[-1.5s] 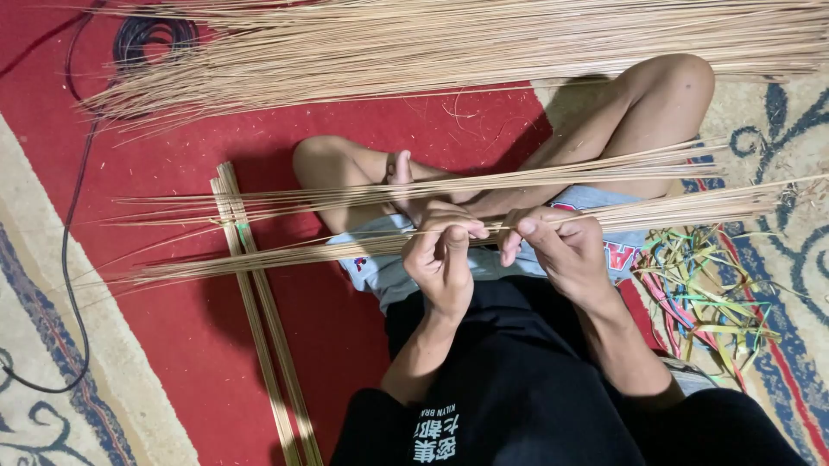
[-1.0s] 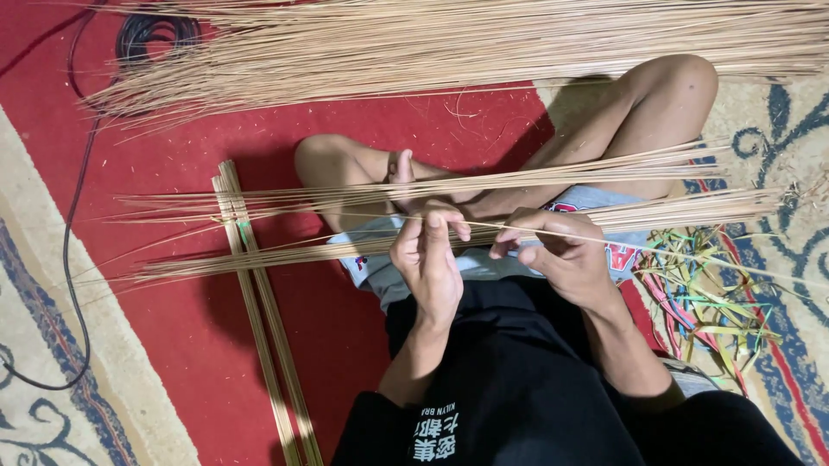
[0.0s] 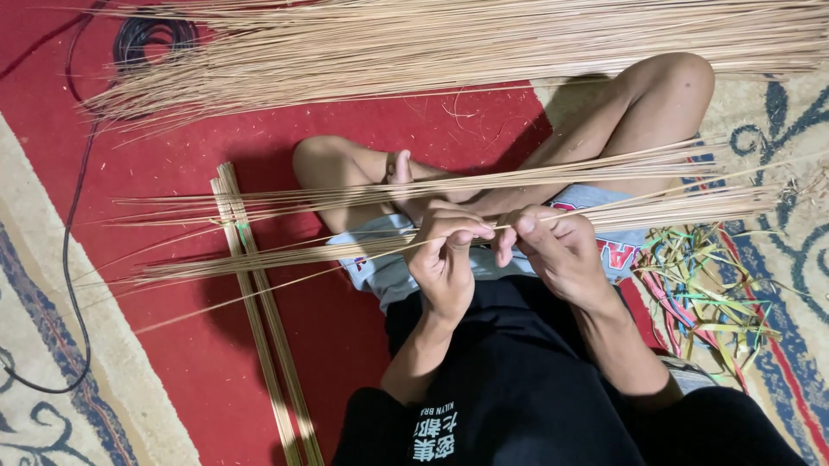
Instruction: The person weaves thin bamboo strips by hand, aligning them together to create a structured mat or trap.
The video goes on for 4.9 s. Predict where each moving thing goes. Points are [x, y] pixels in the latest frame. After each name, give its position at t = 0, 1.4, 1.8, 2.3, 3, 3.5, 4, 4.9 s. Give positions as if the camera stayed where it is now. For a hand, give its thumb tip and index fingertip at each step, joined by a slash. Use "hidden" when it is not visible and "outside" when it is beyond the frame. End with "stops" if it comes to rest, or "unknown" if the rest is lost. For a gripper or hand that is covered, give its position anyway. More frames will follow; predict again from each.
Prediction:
long thin bamboo strip: [492, 229] [482, 220] [483, 221] [479, 230] [482, 222] [474, 216] [466, 214] [473, 216]
left hand: [465, 229]/[489, 231] [436, 216]/[464, 223] [482, 220]/[497, 219] [473, 228]/[493, 228] [438, 216]/[467, 223] [427, 209]/[456, 218] [463, 208]/[482, 207] [452, 207]/[475, 215]
right hand: [520, 219]/[504, 247] [517, 232]/[501, 241] [533, 204]/[511, 235] [531, 205]/[509, 254] [522, 216]/[499, 246] [524, 206]/[505, 241] [549, 184]/[521, 231] [516, 208]/[504, 234]

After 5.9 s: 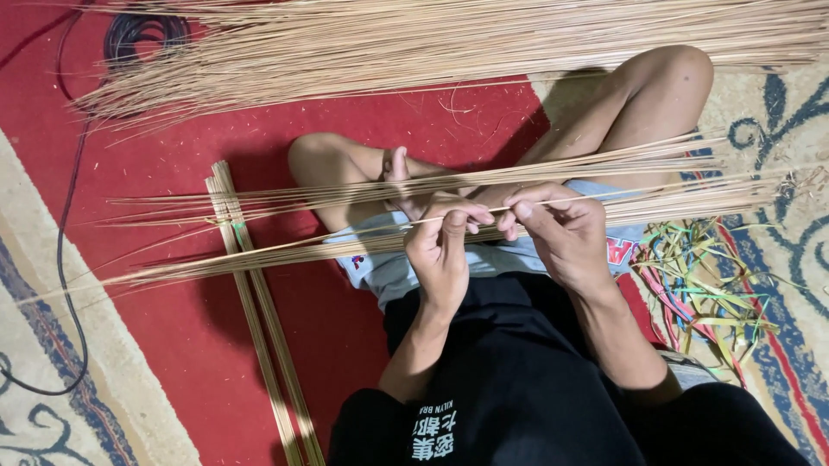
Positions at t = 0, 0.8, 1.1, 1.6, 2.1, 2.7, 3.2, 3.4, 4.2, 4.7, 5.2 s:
left hand: [460, 205]/[484, 209] [458, 205]/[482, 211] [475, 216]/[493, 213] [481, 222]/[502, 213] [459, 213]/[482, 216] [474, 223]/[497, 212] [473, 218]/[497, 208] [464, 221]/[488, 210] [453, 208]/[472, 209] [469, 198]/[487, 204] [450, 201]/[477, 202]
right hand: [518, 205]/[509, 201] [517, 211]/[505, 200] [520, 206]/[503, 207] [513, 203]/[509, 233] [520, 198]/[515, 238] [495, 217]/[496, 228] [501, 220]/[497, 224] [501, 216]/[494, 220] [523, 208]/[518, 200] [531, 206]/[530, 197] [537, 197]/[526, 195]

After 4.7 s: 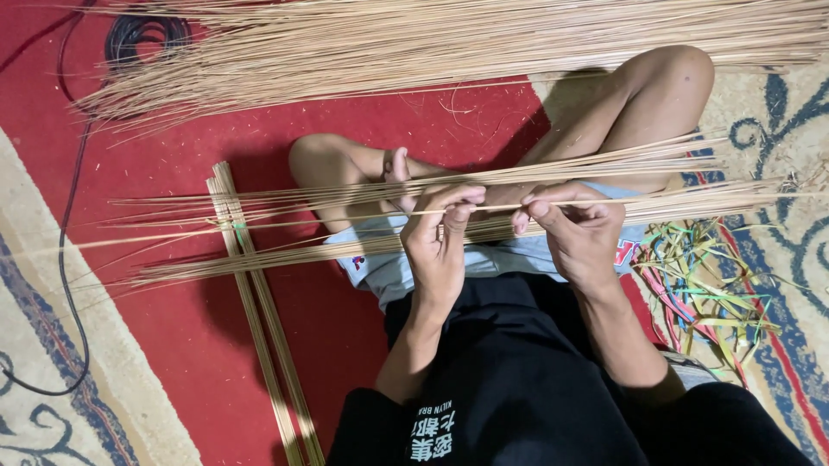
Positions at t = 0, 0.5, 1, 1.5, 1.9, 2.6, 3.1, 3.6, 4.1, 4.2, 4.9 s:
long thin bamboo strip: [466, 210] [466, 207] [472, 210] [461, 211] [466, 204] [465, 212] [462, 202] [461, 208] [452, 204] [446, 200] [447, 208]
left hand: [469, 198]/[487, 204] [450, 201]/[477, 203] [452, 201]/[472, 206] [450, 203]/[472, 204] [451, 200]/[477, 201] [478, 205]/[496, 206] [400, 196]/[427, 202] [427, 205]/[455, 211] [412, 202]/[442, 210] [399, 202]/[426, 206] [454, 200]/[477, 201]
right hand: [531, 206]/[530, 197] [537, 197]/[527, 195] [535, 202]/[521, 200] [511, 216]/[507, 207] [537, 194]/[528, 191] [517, 212]/[513, 204] [546, 191]/[541, 186] [509, 214]/[511, 189] [583, 174]/[566, 185] [621, 160]/[605, 162] [530, 191]/[528, 180]

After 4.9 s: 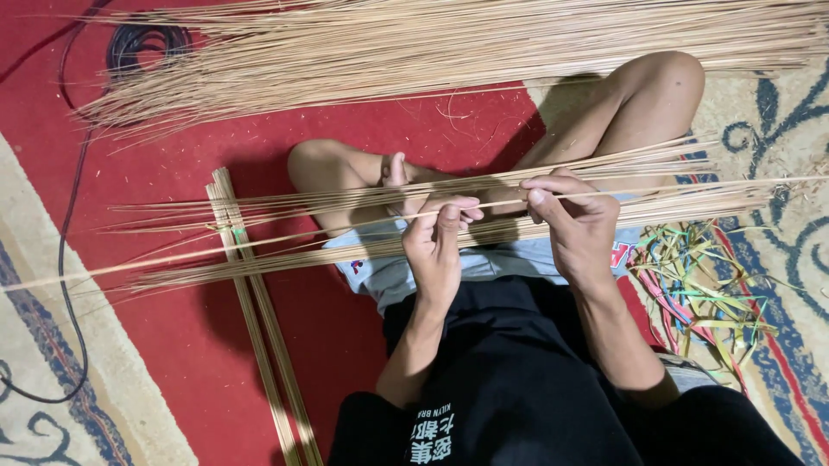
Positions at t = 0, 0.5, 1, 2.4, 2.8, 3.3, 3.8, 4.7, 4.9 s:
long thin bamboo strip: [447, 210] [450, 211] [450, 217] [450, 223] [450, 221] [449, 215] [442, 227] stops
left hand: [453, 202]/[476, 203] [446, 204]/[466, 205] [463, 205]/[481, 206] [479, 212]/[502, 218] [462, 213]/[484, 214] [451, 208]/[474, 208] [486, 214]/[501, 216] [485, 212]/[501, 216] [475, 214]/[494, 215]
right hand: [529, 193]/[527, 182] [566, 186]/[556, 176] [523, 219]/[525, 201] [519, 209]/[517, 198] [502, 220]/[498, 213] [531, 221]/[520, 187] [548, 194]/[532, 209] [536, 198]/[531, 205] [583, 174]/[521, 204]

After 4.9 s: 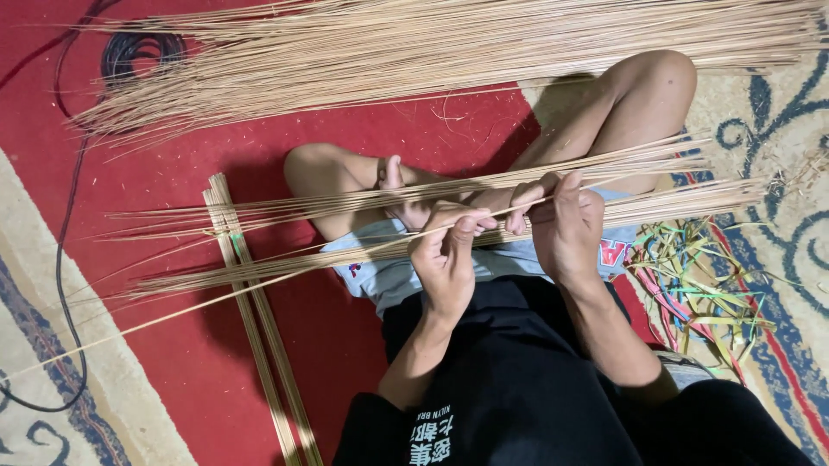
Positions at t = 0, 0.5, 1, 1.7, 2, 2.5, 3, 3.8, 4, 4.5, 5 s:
long thin bamboo strip: [434, 232] [431, 217] [432, 215] [426, 221] [419, 224] [404, 215] [406, 212] [405, 220] [398, 225] [395, 225] [388, 225]
left hand: [472, 214]/[490, 215] [449, 205]/[468, 206] [445, 206]/[465, 207] [447, 206]/[466, 207] [449, 208]/[466, 207] [422, 202]/[442, 202] [422, 203]/[441, 203] [444, 207]/[462, 210] [437, 208]/[455, 211] [455, 206]/[471, 208] [450, 207]/[466, 208]
right hand: [579, 173]/[518, 203] [529, 206]/[518, 191] [530, 201]/[522, 208] [536, 205]/[514, 190] [522, 198]/[513, 205] [564, 175]/[557, 182] [528, 197]/[519, 179] [512, 209]/[506, 200] [508, 216]/[506, 216] [517, 216]/[511, 208] [527, 205]/[517, 194]

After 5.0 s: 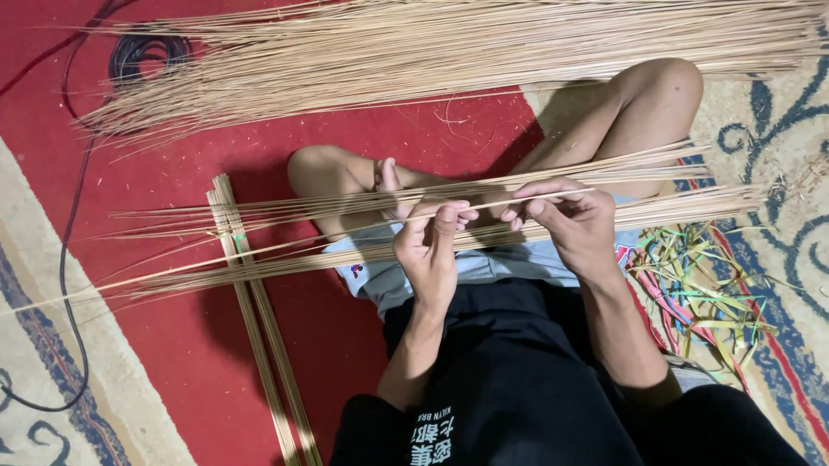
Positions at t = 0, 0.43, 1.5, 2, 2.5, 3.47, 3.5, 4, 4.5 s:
long thin bamboo strip: [389, 223] [375, 219] [351, 227] [346, 218] [351, 178] [366, 206] stops
left hand: [451, 204]/[466, 206] [446, 201]/[472, 193] [438, 192]/[469, 180] [437, 194]/[461, 182] [423, 195]/[418, 172] [418, 191]/[448, 191] [417, 192]/[447, 192] [448, 189]/[475, 189] [436, 186]/[464, 187]
right hand: [528, 203]/[518, 192] [532, 188]/[523, 193] [491, 231]/[490, 250] [485, 237]/[482, 204] [643, 140]/[615, 143] [534, 190]/[523, 186] [531, 192]/[522, 188] [528, 192]/[517, 204] [527, 197]/[520, 186]

